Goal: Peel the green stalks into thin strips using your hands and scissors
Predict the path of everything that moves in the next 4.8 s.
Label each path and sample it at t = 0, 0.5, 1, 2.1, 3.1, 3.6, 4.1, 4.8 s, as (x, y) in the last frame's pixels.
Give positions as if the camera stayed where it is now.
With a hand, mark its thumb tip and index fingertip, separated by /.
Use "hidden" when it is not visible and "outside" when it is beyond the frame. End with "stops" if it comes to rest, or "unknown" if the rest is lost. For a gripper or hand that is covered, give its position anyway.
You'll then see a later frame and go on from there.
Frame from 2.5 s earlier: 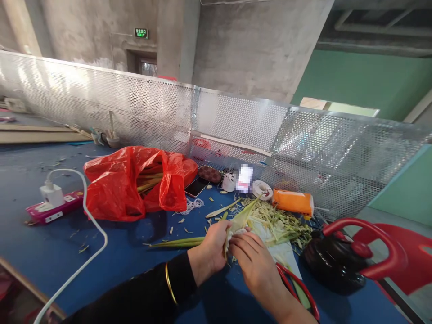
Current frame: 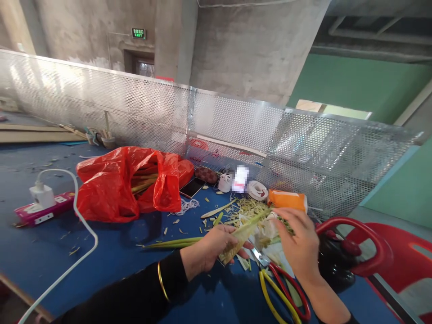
wide pale green husk: (244, 231) (249, 237) (240, 224) (247, 227) (234, 241) (243, 262) (248, 263) (248, 256)
left hand: (242, 247)/(248, 241) (237, 242)/(244, 249) (239, 235)/(240, 234) (245, 224)/(244, 231) (247, 225)/(240, 227) (252, 234)/(246, 232) (249, 227)/(245, 231) (245, 222)/(240, 228)
right hand: (276, 219)/(274, 212) (276, 221)/(274, 222) (270, 215)/(267, 215) (256, 220)/(256, 227) (263, 217)/(264, 219) (249, 225)/(249, 231) (247, 228)/(249, 236) (244, 230)/(248, 242)

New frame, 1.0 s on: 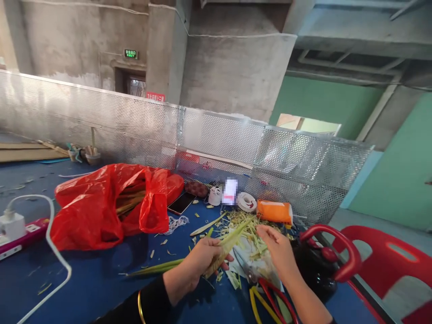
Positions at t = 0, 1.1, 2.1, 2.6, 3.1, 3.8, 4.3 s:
wide pale green husk: (229, 241) (236, 243) (223, 260) (233, 282) (237, 282) (238, 275) (241, 276)
left hand: (228, 253)/(230, 252) (234, 241)/(234, 248) (235, 241)/(229, 244) (240, 251)/(235, 250) (238, 244)/(234, 248) (234, 239)/(229, 246) (229, 235)/(226, 242)
right hand: (258, 229)/(255, 229) (244, 236)/(244, 243) (250, 232)/(252, 234) (237, 242)/(238, 248) (235, 245)/(238, 253) (233, 247)/(237, 260) (233, 247)/(234, 254)

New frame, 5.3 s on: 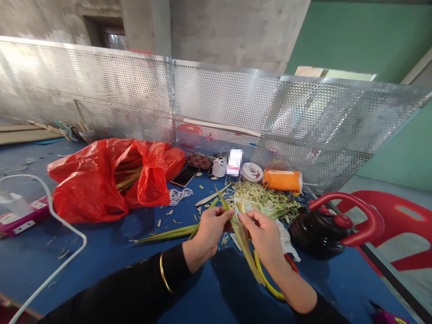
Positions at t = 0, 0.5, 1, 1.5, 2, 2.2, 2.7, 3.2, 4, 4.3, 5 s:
wide pale green husk: (242, 238) (238, 225) (237, 224) (232, 219) (235, 216) (232, 212) (227, 204) (224, 203) (227, 200) (226, 202) (210, 193)
narrow husk strip: hidden hidden hidden hidden hidden hidden hidden (250, 196) (239, 207) (268, 191) (241, 213)
left hand: (238, 210)/(233, 216) (236, 208)/(233, 214) (237, 213)/(233, 218) (229, 206)/(227, 211) (237, 214)/(233, 220) (237, 213)/(233, 220) (241, 215)/(238, 218) (236, 212)/(234, 217) (237, 218)/(236, 219) (235, 220)/(235, 223) (239, 213)/(238, 219)
right hand: (240, 214)/(243, 226) (239, 216)/(241, 226) (242, 214)/(244, 225) (236, 219)/(238, 226) (241, 214)/(244, 225) (244, 212)/(246, 222) (242, 213)/(244, 221) (250, 208)/(248, 213) (240, 213)/(240, 213) (262, 201)/(261, 203) (246, 212)/(247, 218)

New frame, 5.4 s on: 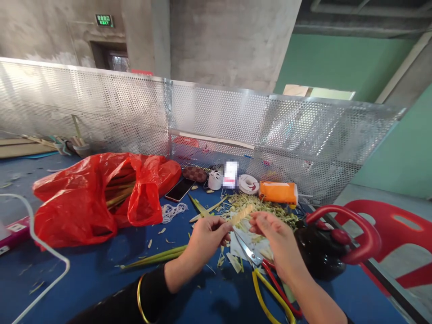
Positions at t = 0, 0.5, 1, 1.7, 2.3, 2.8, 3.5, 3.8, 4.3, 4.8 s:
narrow husk strip: (240, 216) (244, 223) (235, 239) (235, 232) (219, 234) (238, 234) (229, 236) (230, 237) (229, 231) (233, 241)
yellow-handled scissors: (257, 272) (257, 272) (257, 272) (257, 272) (257, 272) (257, 272) (258, 272) (261, 266) (271, 272) (270, 277)
left hand: (233, 224)/(231, 234) (220, 209)/(228, 225) (238, 236)/(238, 241) (235, 232)/(233, 239) (227, 223)/(226, 229) (237, 238)/(237, 242) (237, 236)/(235, 243) (235, 232)/(235, 240) (232, 230)/(232, 236) (239, 241)/(240, 247)
right hand: (257, 215)/(253, 217) (255, 218)/(258, 225) (243, 226)/(248, 238) (240, 230)/(242, 240) (248, 283)/(256, 297) (249, 223)/(249, 226) (275, 286)/(265, 264) (282, 287)/(266, 254) (266, 290)/(260, 253) (258, 278)/(256, 262)

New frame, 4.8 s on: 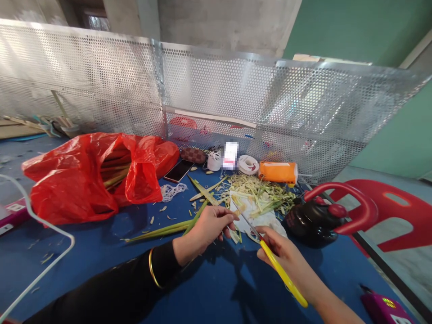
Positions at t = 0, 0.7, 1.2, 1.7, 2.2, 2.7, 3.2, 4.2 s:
narrow husk strip: (232, 217) (233, 224) (248, 231) (239, 225) (236, 228) (261, 233) (259, 234) (252, 241)
yellow-handled scissors: (265, 247) (259, 235) stops
left hand: (237, 216)/(237, 221) (243, 224)/(238, 231) (241, 228)/(237, 237) (234, 224)/(228, 232) (237, 226)/(233, 232) (208, 188)/(205, 195) (221, 193)/(219, 197) (231, 193)/(229, 198)
right hand: (254, 247)/(252, 234) (264, 236)/(261, 232) (271, 228)/(273, 243) (266, 234)/(265, 218) (259, 240)/(253, 238) (267, 239)/(260, 240) (259, 238)/(258, 249) (253, 245)/(250, 256)

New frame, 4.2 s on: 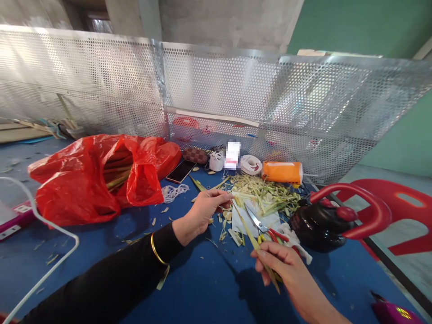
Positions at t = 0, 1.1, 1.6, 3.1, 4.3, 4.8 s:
wide pale green husk: (200, 187) (208, 195) (240, 205) (242, 206) (240, 204) (240, 201)
narrow husk strip: (255, 245) (242, 279) (246, 277) stops
left hand: (233, 195)/(231, 199) (205, 197)/(204, 202) (233, 209)/(233, 214) (239, 217)/(234, 223) (243, 213)/(241, 216) (244, 213)/(239, 218)
right hand: (256, 249)/(253, 260) (246, 264)/(245, 264) (241, 212)/(245, 216) (242, 219)/(245, 222) stops

